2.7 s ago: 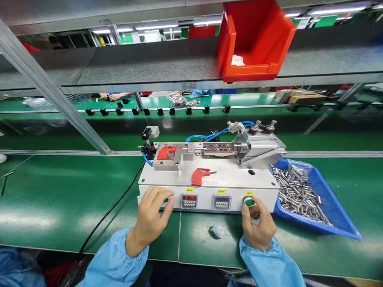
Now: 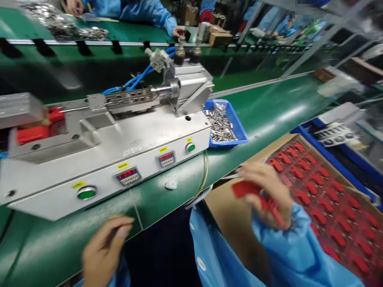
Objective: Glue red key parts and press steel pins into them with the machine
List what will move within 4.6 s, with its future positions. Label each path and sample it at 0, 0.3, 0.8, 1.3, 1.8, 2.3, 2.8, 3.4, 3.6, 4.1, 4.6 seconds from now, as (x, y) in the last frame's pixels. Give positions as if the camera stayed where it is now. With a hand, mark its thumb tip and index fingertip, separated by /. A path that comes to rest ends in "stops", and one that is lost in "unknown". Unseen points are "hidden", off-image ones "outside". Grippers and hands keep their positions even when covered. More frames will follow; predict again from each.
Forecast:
red plastic key part: (254, 195) (158, 239) (136, 203) stops
white glue bottle: (171, 184) (171, 184) (164, 184) (165, 197) (165, 197) (163, 199) (163, 196) (164, 195) (164, 195) (166, 196) (174, 191)
left hand: (129, 223)/(137, 221) (155, 230)/(164, 226) (137, 204)/(139, 199) (136, 209)/(137, 202) (136, 210)/(135, 203) (138, 210)/(135, 204) stops
right hand: (241, 193)/(234, 173) (136, 266)/(130, 229) (161, 188)/(159, 182) (158, 198)/(159, 198) (158, 198)/(159, 197) (159, 198)/(155, 194) (158, 195)/(159, 203) (162, 187)/(160, 202) (163, 187)/(161, 202) (165, 190)/(163, 202) (167, 193)/(168, 191)

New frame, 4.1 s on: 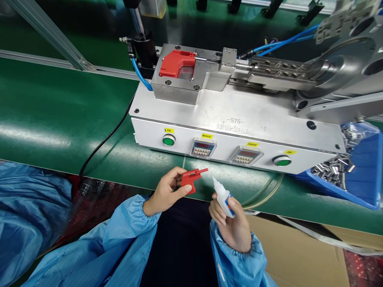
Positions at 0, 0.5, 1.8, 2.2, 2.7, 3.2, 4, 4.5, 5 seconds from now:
white glue bottle: (223, 198) (230, 198) (230, 197) (230, 196) (232, 194) (236, 190) (236, 185) stops
steel pin: hidden hidden hidden hidden hidden hidden (348, 164) outside (208, 37)
left hand: (193, 187)/(190, 178) (194, 187)/(190, 180) (194, 187)/(190, 180) (194, 187)/(190, 180) (193, 185)/(190, 178) (191, 185)/(187, 177) (191, 183)/(188, 176) (192, 181)/(193, 176) (191, 179)/(197, 161)
right hand: (226, 191)/(214, 198) (223, 193)/(220, 190) (224, 192)/(220, 189) (224, 191)/(219, 189) (228, 194)/(225, 187) (226, 189)/(230, 183) (338, 154)/(346, 165) outside (218, 36)/(211, 42)

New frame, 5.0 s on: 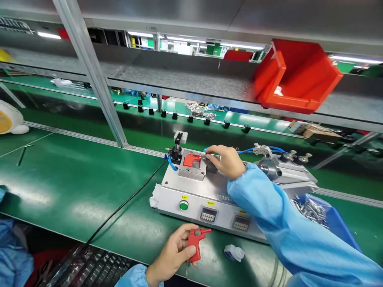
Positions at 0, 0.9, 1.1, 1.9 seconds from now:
red plastic key part: (191, 160) (189, 159) (189, 159) (225, 192)
red plastic key part: (195, 242) (191, 240) (189, 237) (197, 156)
left hand: (197, 247)/(198, 229) (191, 242)/(196, 228) (192, 238)/(194, 226) (195, 157)/(196, 154)
right hand: (207, 155)/(204, 156) (197, 157)/(193, 158) (196, 155)/(194, 156) (231, 192)/(224, 183)

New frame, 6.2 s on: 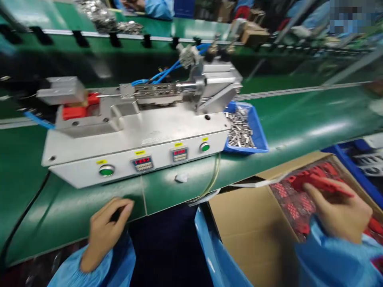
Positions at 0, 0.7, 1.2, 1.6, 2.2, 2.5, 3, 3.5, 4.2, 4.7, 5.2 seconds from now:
red plastic key part: (317, 184) (139, 207) (137, 203) (137, 201) (138, 200) (138, 204) (138, 205) (137, 202) (131, 201) stops
white glue bottle: (181, 177) (180, 173) (173, 197) (173, 196) (172, 197) (169, 201) (169, 201) (168, 200) (175, 181) stops
left hand: (129, 205)/(132, 209) (133, 202)/(137, 205) (133, 197)/(137, 200) (134, 199)/(137, 200) (136, 203)/(134, 202) (134, 201)/(135, 202) (134, 201)/(136, 204) (136, 206)/(134, 203) (130, 196)/(131, 186) (130, 201)/(130, 188) (133, 198)/(133, 186)
right hand: (297, 173)/(303, 177) (173, 180)/(176, 171) (166, 198)/(168, 196) (166, 198)/(167, 194) (166, 199)/(166, 195) (164, 201)/(163, 198) (165, 201)/(164, 198) (165, 199)/(165, 196) (189, 188)/(187, 177) (224, 122)/(228, 125) (250, 127)/(240, 123)

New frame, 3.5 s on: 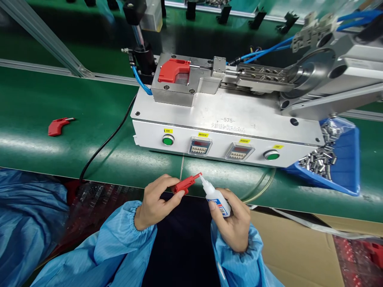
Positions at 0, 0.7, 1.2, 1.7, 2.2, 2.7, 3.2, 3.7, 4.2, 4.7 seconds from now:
red plastic key part: (172, 69) (172, 69) (172, 69) (172, 69) (172, 69) (175, 63) (176, 62) outside (230, 109) (240, 109)
red plastic key part: (185, 185) (170, 178) (173, 179) (174, 178) (177, 169) (179, 173) (182, 174) (182, 174) (183, 161) (189, 66)
white glue bottle: (216, 199) (224, 182) stops
steel pin: hidden hidden hidden outside (209, 53) hidden hidden hidden hidden hidden
left hand: (183, 188)/(183, 184) (177, 175)/(174, 165) (178, 180)/(174, 167) (179, 178)/(177, 167) (180, 172)/(179, 163) (179, 171)/(181, 166) (181, 175)/(186, 168) (182, 176)/(188, 168) (183, 162)/(190, 151) (184, 59)/(184, 64)
right hand: (212, 197)/(212, 193) (240, 198)/(242, 185) (306, 139)/(309, 146) outside (213, 50)/(205, 53) (196, 61)/(190, 65) (196, 54)/(192, 60) outside (243, 103)/(237, 105) (328, 145)/(301, 147)

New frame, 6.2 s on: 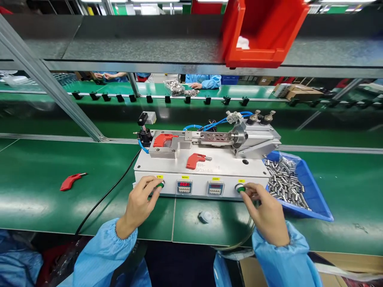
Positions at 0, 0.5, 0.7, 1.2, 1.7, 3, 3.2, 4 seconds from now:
red plastic key part: (194, 160) (200, 158) (195, 161) (160, 203) (159, 202) (157, 214) (158, 209) (141, 214)
left hand: (157, 185)/(162, 182) (197, 161)/(197, 157) (189, 162)/(194, 157) (161, 197)/(168, 188) (161, 199)/(168, 189) (166, 200)/(169, 194) (167, 204)/(168, 196) (154, 195)/(158, 203)
right hand: (242, 190)/(242, 188) (225, 214)/(223, 218) (225, 212)/(223, 216) (216, 206)/(218, 208) stops

